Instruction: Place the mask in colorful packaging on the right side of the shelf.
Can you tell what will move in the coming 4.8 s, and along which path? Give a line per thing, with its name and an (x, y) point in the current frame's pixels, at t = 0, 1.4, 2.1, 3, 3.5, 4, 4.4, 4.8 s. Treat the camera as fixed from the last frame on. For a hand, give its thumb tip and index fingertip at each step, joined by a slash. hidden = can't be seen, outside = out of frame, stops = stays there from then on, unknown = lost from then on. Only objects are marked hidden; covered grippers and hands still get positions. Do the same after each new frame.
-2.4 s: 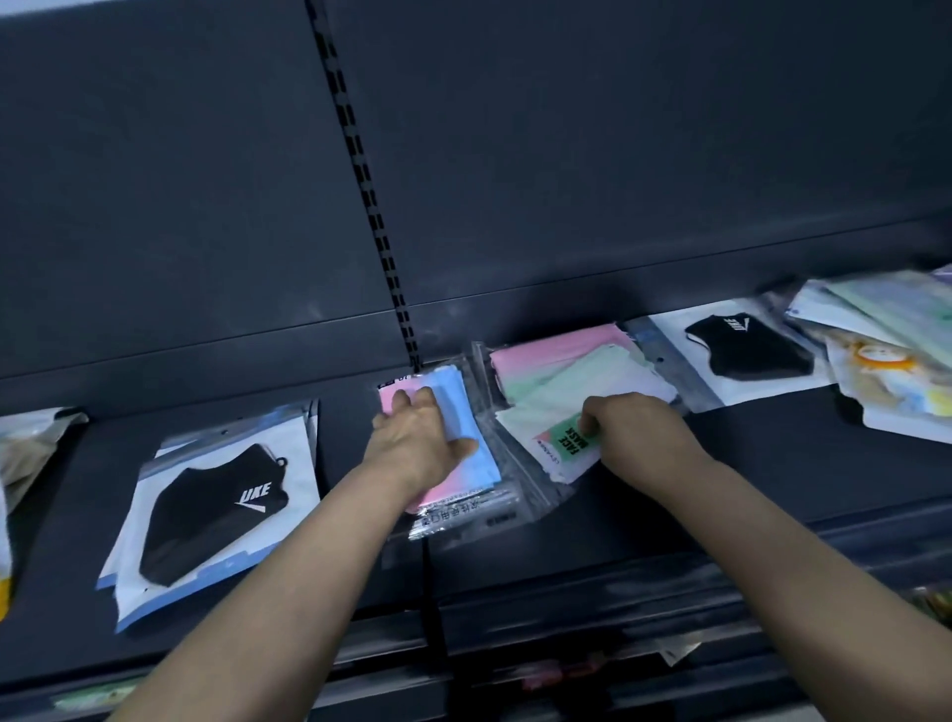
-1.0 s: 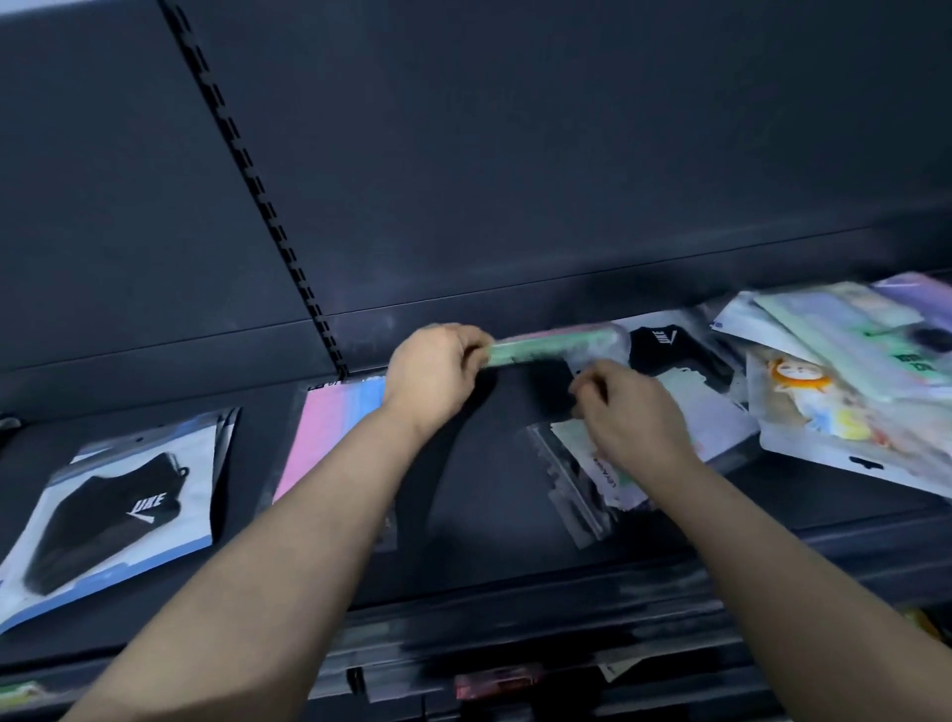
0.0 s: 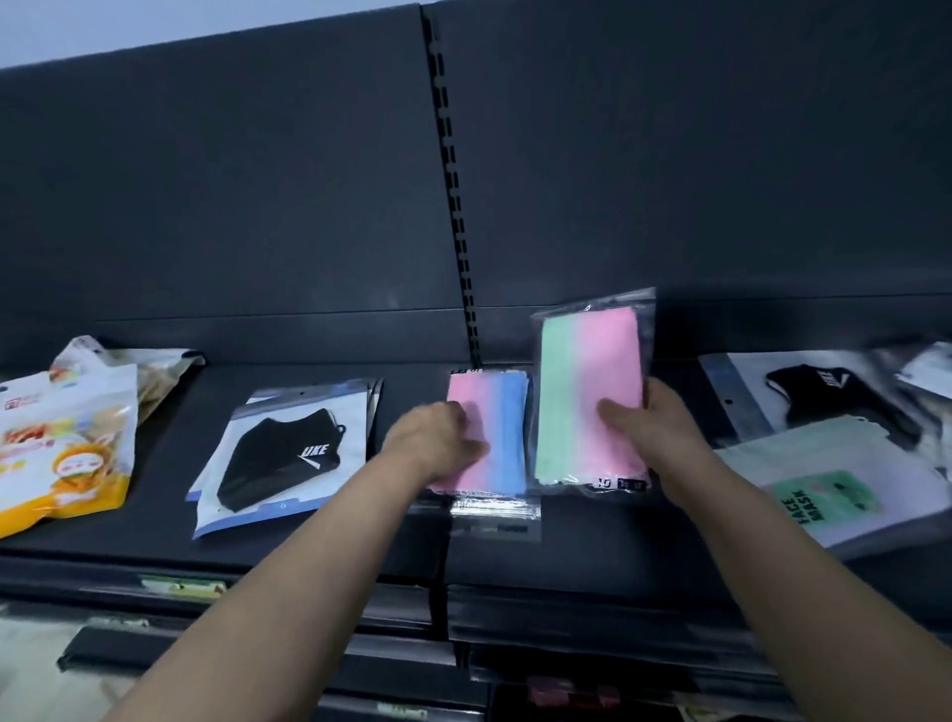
black mask in white-blue pack: (821, 396) (821, 396) (821, 396) (834, 402) (825, 384) (799, 364) (819, 391) (648, 357)
pink-blue mask pack: (488, 436) (495, 509) (467, 516) (467, 516) (467, 516) (467, 516) (467, 516) hidden
green-pink mask pack: (592, 396) (491, 434) (474, 440) stops
green-lilac face mask pack: (833, 488) (833, 488) (837, 504) (884, 520) (925, 528) outside outside outside
left hand: (475, 441)/(465, 427) (490, 460)/(449, 415) (748, 419)/(743, 420) (851, 417)/(791, 423) (791, 392)/(769, 392) (760, 299)/(816, 293) (827, 397)/(749, 387) (639, 370)/(612, 344)
right hand: (598, 404)/(607, 388) (512, 458)/(521, 424) (901, 497)/(882, 495) (908, 504)/(895, 469) (933, 516)/(911, 462) (940, 442)/outside (948, 402)/(928, 399) (886, 525)/(840, 491)

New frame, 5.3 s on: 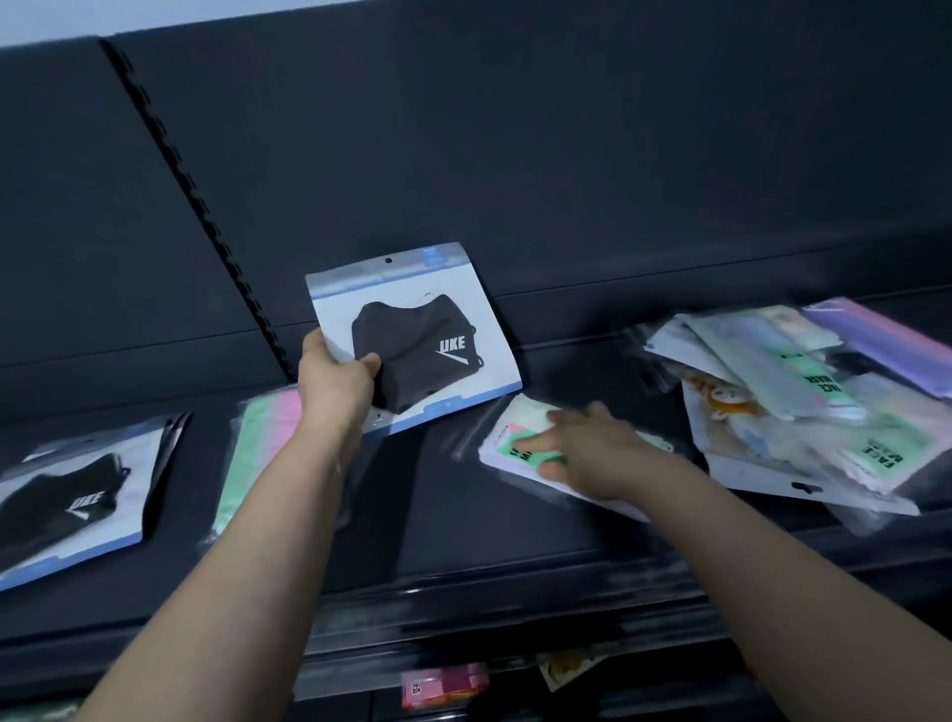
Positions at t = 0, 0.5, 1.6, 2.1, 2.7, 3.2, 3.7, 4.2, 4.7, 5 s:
black mask in white-blue pack: (414, 339) (265, 430) (97, 494) stops
green-lilac face mask pack: (565, 459) (436, 450) (443, 447) (443, 447) (443, 447) (443, 447) (443, 447) (443, 447) hidden hidden
blue-green face mask pack: (773, 365) (773, 365) (773, 365) (773, 365) (743, 378) (552, 364) (542, 489) (488, 387) (494, 429) (494, 429)
white face mask pack with blue print: (681, 345) (681, 345) (681, 345) (681, 345) (681, 345) (681, 345) (681, 345) (681, 345) (676, 361) (692, 388)
left hand: (371, 353)/(353, 328) (194, 446)/(158, 409) (412, 415)/(420, 404) (683, 397)/(679, 391) (751, 398)/(717, 395) (527, 359)/(512, 353) (504, 465)/(515, 427) (468, 393)/(446, 386) (571, 400)/(546, 378) (696, 389)/(626, 367)
right hand: (544, 462)/(511, 444) (405, 462)/(423, 414) (543, 453)/(521, 431) (805, 420)/(791, 387) (795, 442)/(800, 387) (731, 399)/(709, 364) (548, 422)/(536, 347) (524, 372)/(521, 385) (716, 381)/(694, 356) (736, 414)/(744, 368)

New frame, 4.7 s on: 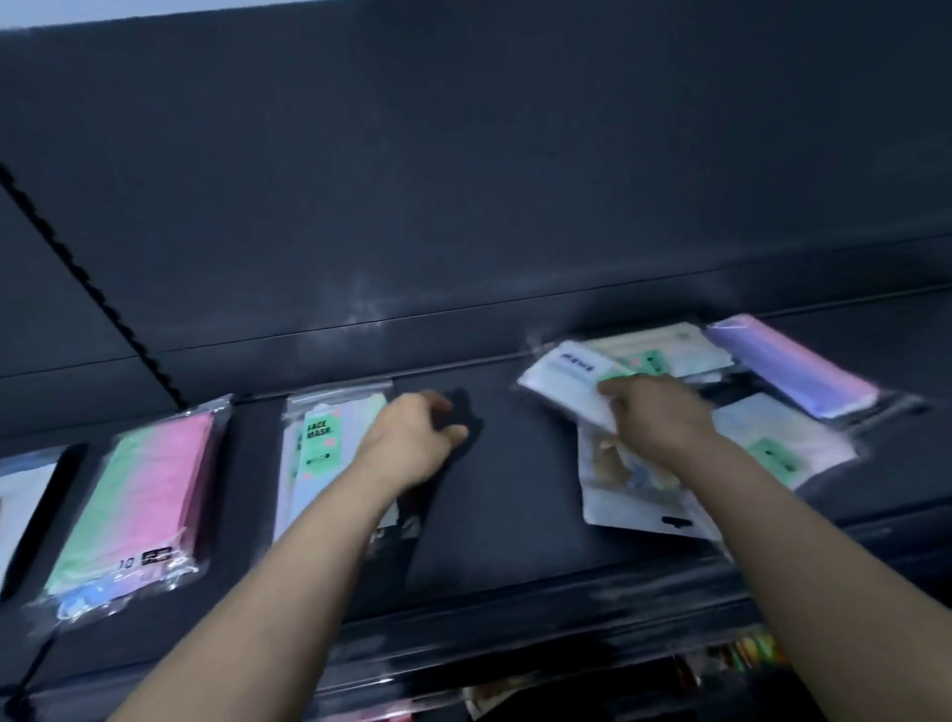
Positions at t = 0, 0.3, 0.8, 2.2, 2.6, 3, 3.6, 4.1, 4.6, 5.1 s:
white face mask pack with blue print: (580, 383) (591, 412) (597, 463) (491, 424) (431, 413) (352, 463) hidden hidden hidden hidden
pastel pink-yellow face mask pack: (776, 444) (776, 444) (776, 444) (646, 461) (606, 411) (502, 425) (331, 464) stops
cream face mask pack: (662, 353) (662, 353) (662, 353) (662, 353) (662, 353) (662, 353) (662, 353) (662, 353) (696, 343) (656, 364)
left hand: (463, 428)/(444, 404) (588, 415)/(525, 391) (603, 421)/(610, 352) (480, 393)/(468, 407) (400, 391)/(397, 406) (295, 454)/(288, 461) (298, 451)/(306, 437) (544, 393)/(548, 388) (674, 394)/(665, 352) (585, 351)/(606, 348)
right hand: (612, 405)/(595, 378) (628, 440)/(643, 390) (650, 393)/(629, 380) (641, 438)/(668, 401) (635, 373)/(630, 377) (540, 405)/(528, 402) (398, 448)/(393, 435) (666, 415)/(642, 393) (777, 369)/(745, 362) (805, 329)/(787, 334)

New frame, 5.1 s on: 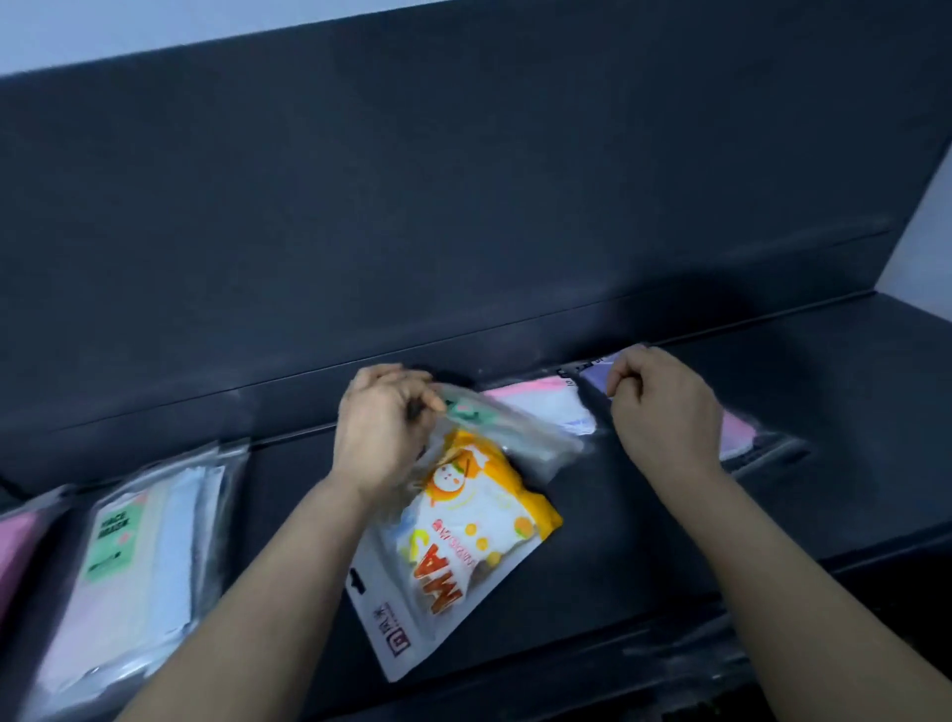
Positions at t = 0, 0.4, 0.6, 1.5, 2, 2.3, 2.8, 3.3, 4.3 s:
cream face mask pack: (498, 426) (393, 494) (377, 489) (127, 574) (115, 597) stops
orange-white cartoon mask bag: (451, 543) (451, 543) (451, 543) (478, 526) (446, 549) (416, 510) (409, 430) (437, 419) (195, 478)
pink-white-purple mask pack: (543, 405) (543, 405) (543, 405) (543, 405) (543, 405) (543, 405) (543, 405) (543, 405) (445, 475)
purple-pink mask pack: (721, 424) (721, 424) (721, 424) (721, 424) (721, 424) (721, 424) (721, 424) (658, 400) (605, 493)
left hand: (424, 415)/(443, 412) (329, 444)/(343, 431) (337, 424)/(384, 471) (104, 548)/(85, 498) (361, 528)/(341, 487) (339, 453)/(344, 398) (335, 456)/(299, 461) (369, 436)/(369, 417) (53, 542)/(55, 526)
right hand: (637, 382)/(614, 391) (436, 495)/(441, 472) (431, 500)/(434, 477) (349, 513)/(337, 502) (434, 554)/(464, 509) (402, 551)/(444, 401) (445, 431)/(435, 443) (617, 445)/(634, 432) (349, 523)/(341, 489)

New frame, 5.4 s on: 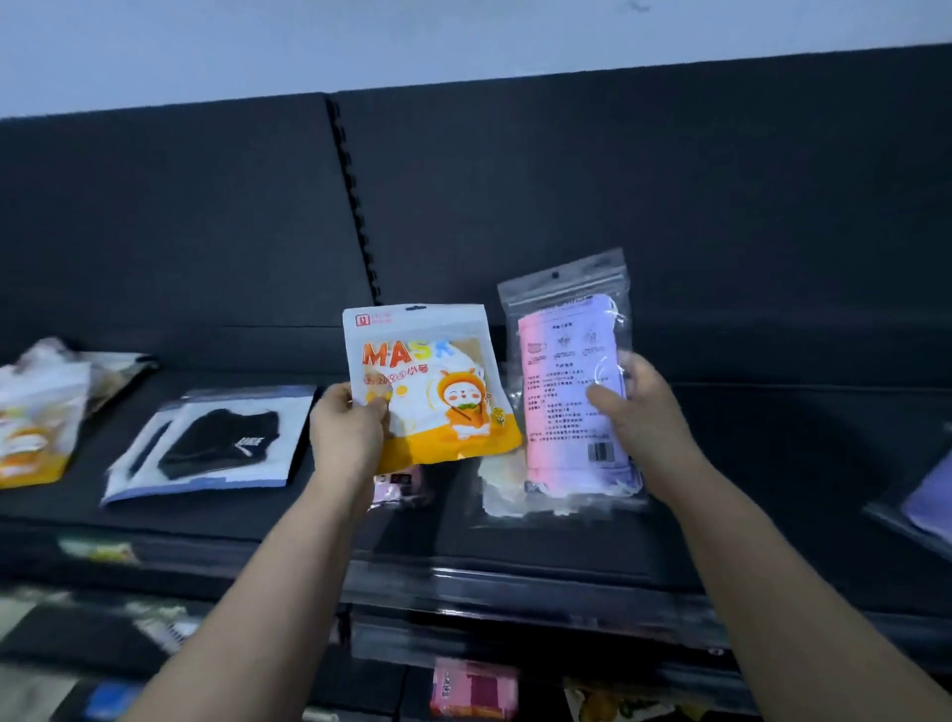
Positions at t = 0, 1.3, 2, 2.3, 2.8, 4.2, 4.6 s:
orange-white cartoon mask bag: (428, 384) (201, 409) (32, 450) (32, 450) hidden hidden hidden
pink-white-purple mask pack: (574, 390) (392, 418) (368, 432) stops
purple-pink mask pack: (928, 503) (928, 503) (928, 503) (928, 503) (928, 503) (860, 467) (803, 458)
left hand: (381, 395)/(384, 386) (113, 419)/(114, 413) (81, 425)/(103, 412) (261, 416)/(276, 414) (694, 510)/(699, 495) (844, 443)/(859, 426) (728, 400)/(672, 332)
right hand: (592, 388)/(588, 360) (306, 421)/(306, 387) (187, 438)/(187, 413) (325, 462)/(322, 434) (793, 598)/(786, 550) outside (908, 420)/(895, 432)

